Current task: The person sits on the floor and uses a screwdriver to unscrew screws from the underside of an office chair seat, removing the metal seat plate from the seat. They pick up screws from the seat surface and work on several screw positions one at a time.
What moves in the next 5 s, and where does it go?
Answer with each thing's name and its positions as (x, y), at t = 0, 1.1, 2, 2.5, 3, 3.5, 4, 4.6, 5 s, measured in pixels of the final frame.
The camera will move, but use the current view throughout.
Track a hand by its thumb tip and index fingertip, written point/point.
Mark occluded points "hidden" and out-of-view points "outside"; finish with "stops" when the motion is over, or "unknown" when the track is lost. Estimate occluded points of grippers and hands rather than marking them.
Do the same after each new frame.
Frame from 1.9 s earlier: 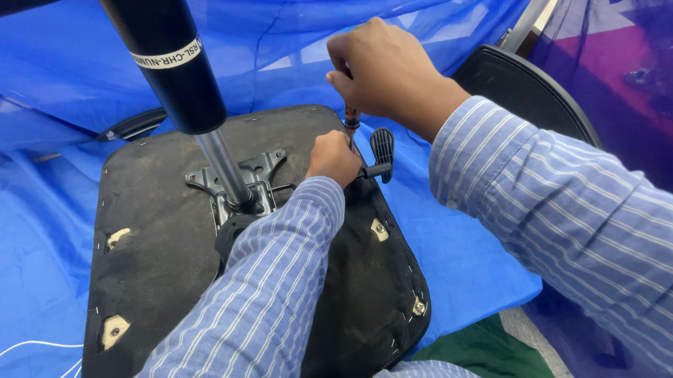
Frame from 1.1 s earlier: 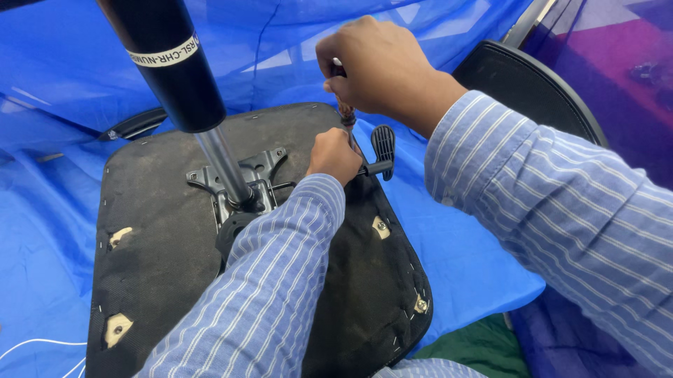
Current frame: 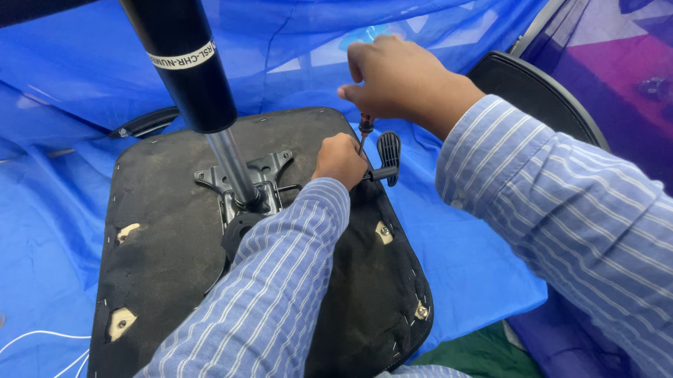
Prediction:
right hand: (339, 93)/(360, 76) (324, 95)/(351, 85) (338, 92)/(363, 86) (329, 87)/(360, 89) (327, 102)/(359, 84) (341, 104)/(353, 83) (346, 106)/(363, 92) (341, 99)/(362, 85) (336, 106)/(352, 85)

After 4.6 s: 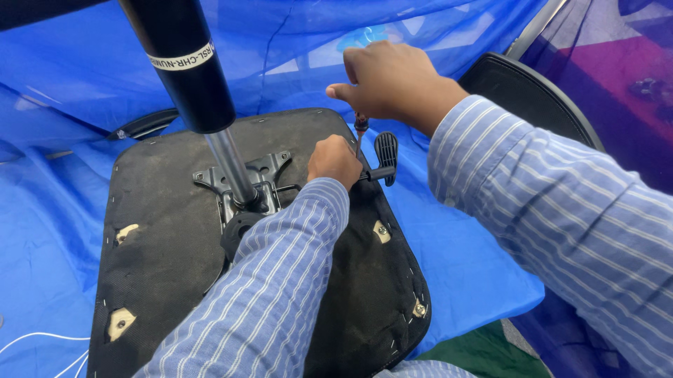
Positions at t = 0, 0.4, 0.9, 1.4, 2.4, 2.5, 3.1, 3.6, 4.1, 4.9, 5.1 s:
left hand: (351, 162)/(353, 158) (353, 160)/(353, 158) (354, 158)/(354, 156) (356, 160)/(354, 158) (362, 162)/(356, 159) (361, 158)/(356, 156) (351, 160)/(353, 155) (345, 167)/(333, 165) (346, 168)/(338, 175) stops

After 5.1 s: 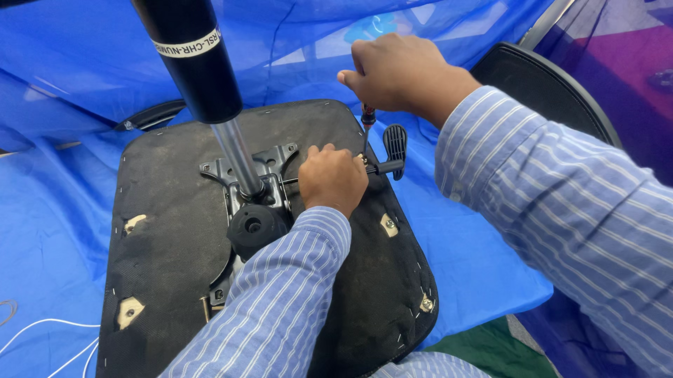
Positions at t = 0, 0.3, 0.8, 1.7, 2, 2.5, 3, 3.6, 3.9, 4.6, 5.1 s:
left hand: (357, 158)/(342, 169) (356, 158)/(342, 168) (358, 157)/(345, 164) (352, 157)/(349, 152) (355, 164)/(360, 161) stops
right hand: (345, 78)/(368, 69) (350, 82)/(378, 66) (349, 105)/(358, 79) (347, 87)/(383, 96) (345, 89)/(373, 79) (348, 93)/(363, 67) (348, 97)/(370, 76) (350, 98)/(362, 72) (335, 93)/(365, 76) (339, 82)/(369, 72) (347, 85)/(355, 81)

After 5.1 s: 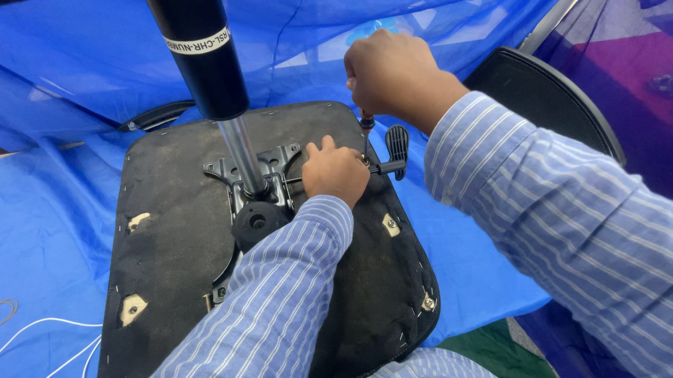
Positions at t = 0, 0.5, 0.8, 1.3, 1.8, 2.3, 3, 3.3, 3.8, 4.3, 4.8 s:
right hand: (347, 88)/(355, 85) (348, 88)/(377, 94) (343, 88)/(368, 77) (353, 96)/(389, 95) (347, 99)/(378, 85) (353, 88)/(359, 83) (368, 99)/(384, 81) (368, 108)/(397, 100) (358, 107)/(370, 77) (359, 101)/(369, 88) (354, 102)/(379, 88)

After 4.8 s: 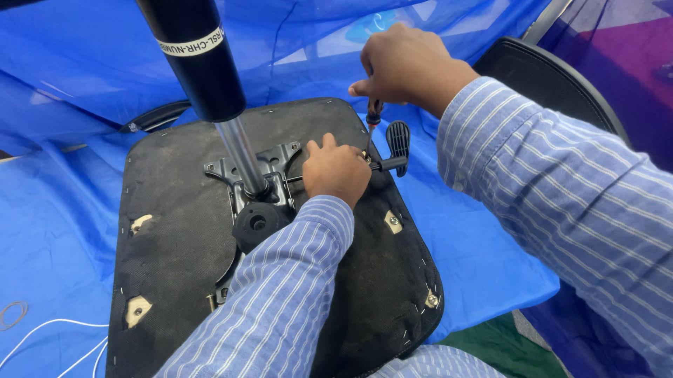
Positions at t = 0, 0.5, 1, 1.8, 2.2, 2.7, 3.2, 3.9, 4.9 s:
right hand: (353, 94)/(378, 79) (356, 91)/(387, 83) (364, 107)/(373, 91) (360, 99)/(371, 86) (362, 95)/(385, 83) (362, 106)/(367, 84) (353, 91)/(374, 81) (364, 110)/(369, 96) (360, 94)/(392, 89)

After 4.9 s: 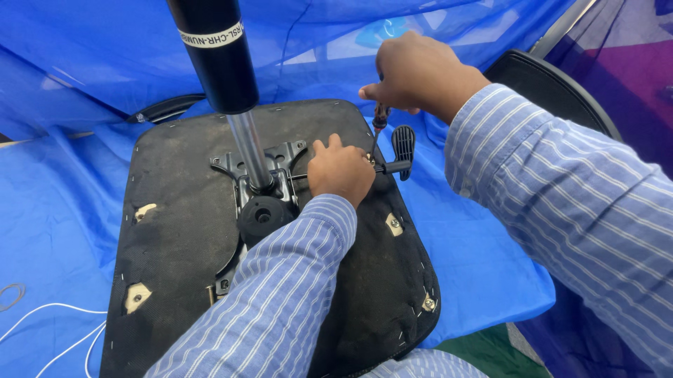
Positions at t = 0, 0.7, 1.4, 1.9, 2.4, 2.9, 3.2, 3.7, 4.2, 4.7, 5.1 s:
red and black screwdriver: (381, 114) (377, 112) (376, 111) (376, 115) (381, 121) (384, 116) (385, 114) (395, 98) (420, 205) (412, 231) (419, 243)
left hand: (363, 159)/(360, 160) (364, 159)/(360, 160) (363, 158)/(359, 161) (363, 158)/(358, 160) (363, 157)/(358, 158) (363, 156)/(362, 157) (363, 155)/(360, 159) (360, 159)/(357, 159) (313, 312)/(324, 292) (314, 302)/(303, 286) (286, 284)/(291, 273)
right hand: (368, 94)/(400, 91) (363, 104)/(388, 90) (361, 110)/(372, 92) (365, 106)/(381, 93) (376, 119)/(387, 109) (376, 107)/(396, 102) (376, 115)/(381, 96) (392, 85)/(413, 70) (406, 211)/(419, 203) (407, 224)/(420, 216) (414, 246)/(435, 234)

